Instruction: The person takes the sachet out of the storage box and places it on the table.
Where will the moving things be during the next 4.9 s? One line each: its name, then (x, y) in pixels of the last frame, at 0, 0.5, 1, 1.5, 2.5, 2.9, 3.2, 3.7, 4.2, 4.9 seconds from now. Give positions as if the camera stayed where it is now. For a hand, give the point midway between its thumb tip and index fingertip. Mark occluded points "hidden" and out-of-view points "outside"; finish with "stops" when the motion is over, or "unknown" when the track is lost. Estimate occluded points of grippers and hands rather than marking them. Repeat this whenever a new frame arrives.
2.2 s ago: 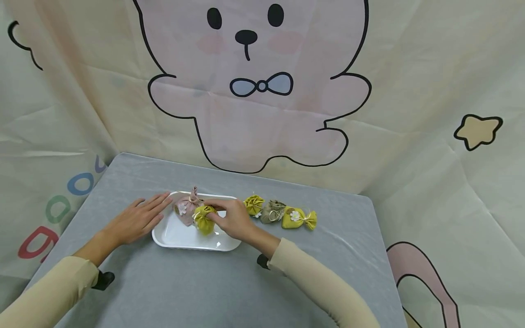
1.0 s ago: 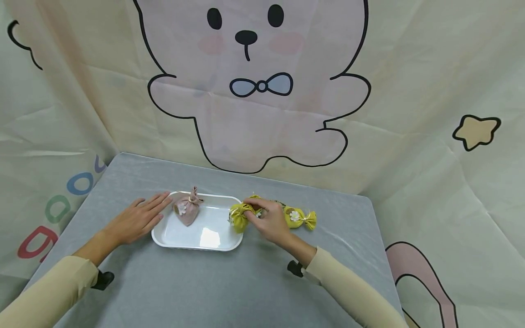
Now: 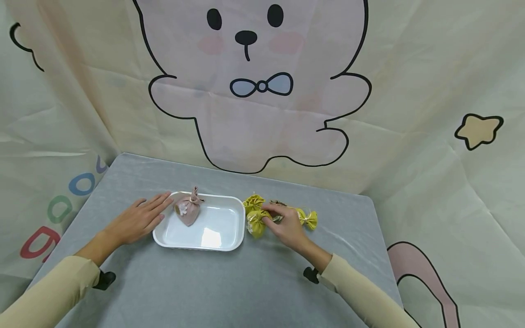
right hand: (265, 215) (262, 220) (263, 222) (263, 217) (225, 198) (215, 197) (207, 196) (199, 197) (194, 199) (195, 198)

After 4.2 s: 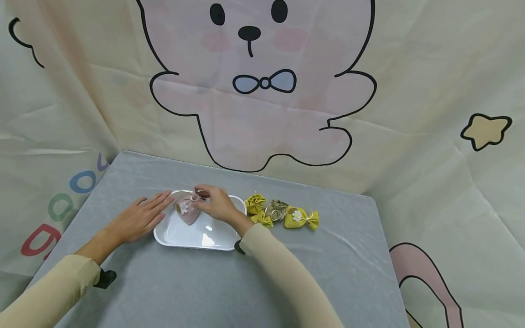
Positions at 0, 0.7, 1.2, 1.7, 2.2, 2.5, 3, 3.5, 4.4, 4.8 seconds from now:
pink sachet: (189, 209) (190, 209) (189, 209) (190, 211) (194, 213) (198, 215) (201, 210) (214, 210) (238, 207) (252, 209)
right hand: (195, 196) (196, 195) (196, 195) (197, 196) (200, 200) (202, 201) (208, 197) (222, 196) (253, 193) (268, 194)

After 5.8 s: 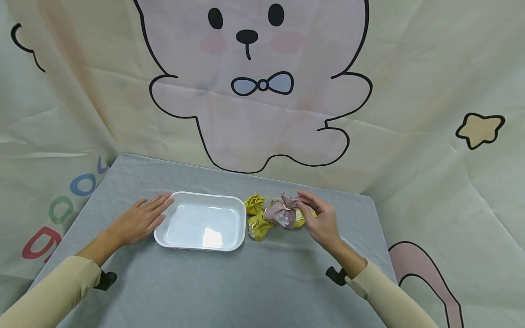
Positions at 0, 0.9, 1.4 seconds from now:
pink sachet: (282, 212) (287, 222) hidden
right hand: (301, 200) (304, 212) unknown

